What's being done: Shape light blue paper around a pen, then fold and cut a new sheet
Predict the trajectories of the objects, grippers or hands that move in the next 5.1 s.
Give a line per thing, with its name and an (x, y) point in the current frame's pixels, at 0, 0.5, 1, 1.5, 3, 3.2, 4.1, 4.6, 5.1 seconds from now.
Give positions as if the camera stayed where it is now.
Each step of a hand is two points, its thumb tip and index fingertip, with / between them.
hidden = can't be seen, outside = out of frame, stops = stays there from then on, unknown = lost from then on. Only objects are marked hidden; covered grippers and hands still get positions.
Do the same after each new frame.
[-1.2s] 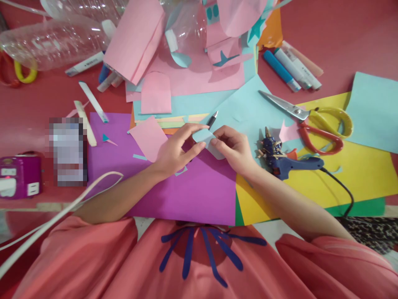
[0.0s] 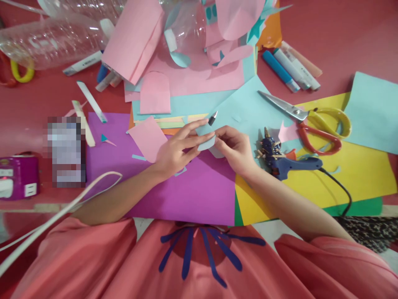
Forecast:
light blue petal-shaped paper cutout: (208, 139) (213, 137) (218, 137) (211, 140) (218, 142) (220, 143) (209, 146) (207, 143) (207, 142)
left hand: (202, 147)/(216, 134) (207, 155)/(221, 129) (213, 168)/(223, 127) (213, 167)/(223, 126) (212, 175)/(220, 125) (213, 175)/(222, 125) (207, 152)/(210, 137) (205, 145)/(206, 136) (205, 144)/(206, 140)
right hand: (211, 137)/(211, 144) (212, 135)/(214, 140) (209, 135)/(213, 145) (206, 140)/(210, 145) (208, 137)/(212, 142) (209, 138)/(212, 141) (208, 141)/(204, 146) (210, 141)/(207, 149) (208, 142)/(208, 152)

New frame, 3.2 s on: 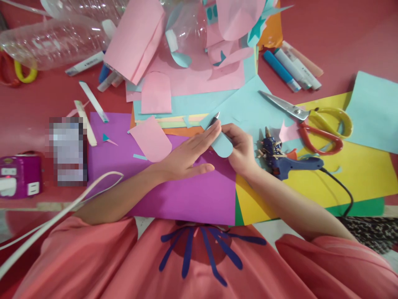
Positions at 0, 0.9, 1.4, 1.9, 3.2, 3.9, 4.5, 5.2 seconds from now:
light blue petal-shaped paper cutout: (221, 143) (210, 146) (208, 143) (208, 142) (206, 144) (203, 145) stops
left hand: (213, 174)/(222, 125) (208, 151)/(210, 137) (206, 144)/(207, 136) (206, 143)/(206, 139) (204, 143)/(207, 142) (202, 141)/(200, 143) (205, 141)/(199, 140) (204, 140)/(203, 139)
right hand: (210, 138)/(212, 141) (209, 140)/(205, 146) (210, 141)/(208, 148) (209, 141)/(209, 152) (205, 141)/(205, 140) (204, 142)/(202, 140) (207, 140)/(202, 143) (208, 139)/(205, 141)

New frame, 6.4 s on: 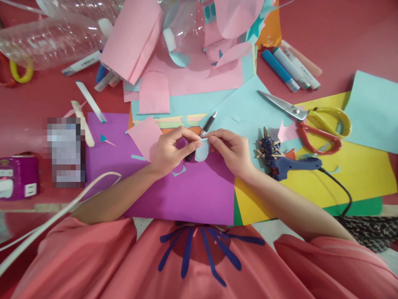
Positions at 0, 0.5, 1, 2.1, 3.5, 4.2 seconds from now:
light blue petal-shaped paper cutout: (201, 148) (202, 147) (201, 143) (201, 147) (201, 145) (206, 136)
left hand: (205, 143)/(199, 143) (204, 143)/(202, 141) (204, 143)/(201, 141) (203, 144)/(201, 148) (199, 141)/(196, 142) (196, 131)/(189, 134)
right hand: (207, 138)/(201, 142) (205, 137)/(202, 142) (204, 143)/(202, 143) (204, 145)/(204, 145) (203, 139)/(209, 143) (214, 133)/(219, 133)

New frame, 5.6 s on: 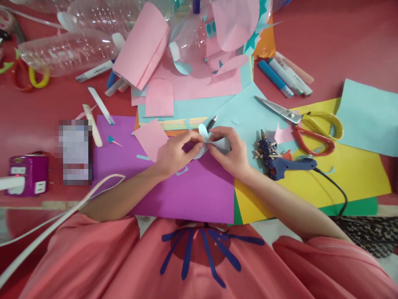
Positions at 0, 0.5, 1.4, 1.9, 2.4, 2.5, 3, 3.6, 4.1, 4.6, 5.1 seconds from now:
light blue petal-shaped paper cutout: (206, 138) (175, 111) (170, 108) stops
light blue square paper sheet: (241, 118) (241, 118) (241, 118) (252, 120) (216, 141) (206, 162) (212, 172) stops
left hand: (200, 144)/(203, 144) (175, 113)/(175, 114) (200, 143)/(205, 132) (240, 158)/(248, 146) (188, 133)/(195, 132) (181, 147)/(184, 144) (189, 167)/(191, 159) (209, 198)/(224, 179) (211, 176)/(213, 163) (212, 180)/(210, 149) (210, 179)/(211, 151)
right hand: (209, 145)/(208, 135) (217, 156)/(216, 141) (229, 158)/(226, 152) (242, 161)/(236, 158) (258, 168)/(254, 158) (256, 170)/(252, 159) (228, 156)/(221, 138) (219, 149)/(211, 135) (212, 172)/(209, 145) (210, 169)/(208, 146) (212, 166)/(207, 149)

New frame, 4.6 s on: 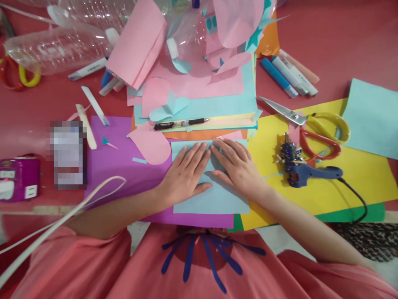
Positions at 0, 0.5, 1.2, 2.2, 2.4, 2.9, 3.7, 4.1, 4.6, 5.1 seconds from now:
light blue square paper sheet: (211, 177) (210, 177) (210, 177) (211, 181) (211, 172) (211, 162) (211, 161) (212, 164) (214, 170) (213, 171)
left hand: (211, 183)/(210, 151) (210, 182)/(211, 153) (211, 177)/(217, 153) (209, 194)/(211, 167) (210, 186)/(211, 158) (212, 181)/(211, 150) (208, 196)/(214, 170) (208, 192)/(208, 192) (213, 186)/(217, 159) (213, 180)/(211, 146)
right hand: (210, 173)/(207, 148) (212, 170)/(207, 152) (211, 167)/(209, 141) (223, 162)/(218, 164) (226, 154)/(220, 154) (211, 167)/(208, 145) (221, 147)/(204, 137) (222, 149)/(205, 140) (221, 155)/(206, 145) (221, 155)/(207, 145)

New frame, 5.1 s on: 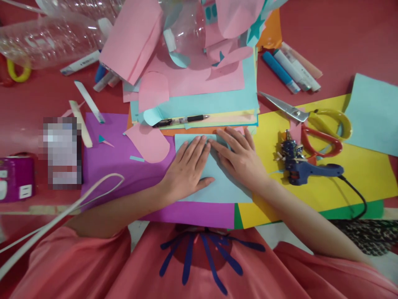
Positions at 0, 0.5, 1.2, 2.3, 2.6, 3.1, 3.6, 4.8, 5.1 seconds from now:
left hand: (212, 178)/(210, 144) (213, 178)/(210, 145) (212, 178)/(209, 147) (211, 178)/(209, 148) (210, 177)/(209, 149) (212, 177)/(209, 149) (210, 176)/(208, 153) (202, 165)/(199, 150) (198, 164)/(192, 148)
right hand: (220, 153)/(206, 143) (221, 150)/(207, 144) (222, 151)/(208, 145) (212, 163)/(208, 140) (212, 162)/(208, 140) (212, 161)/(208, 145) (213, 159)/(207, 155) (220, 155)/(216, 147) (227, 156)/(223, 147)

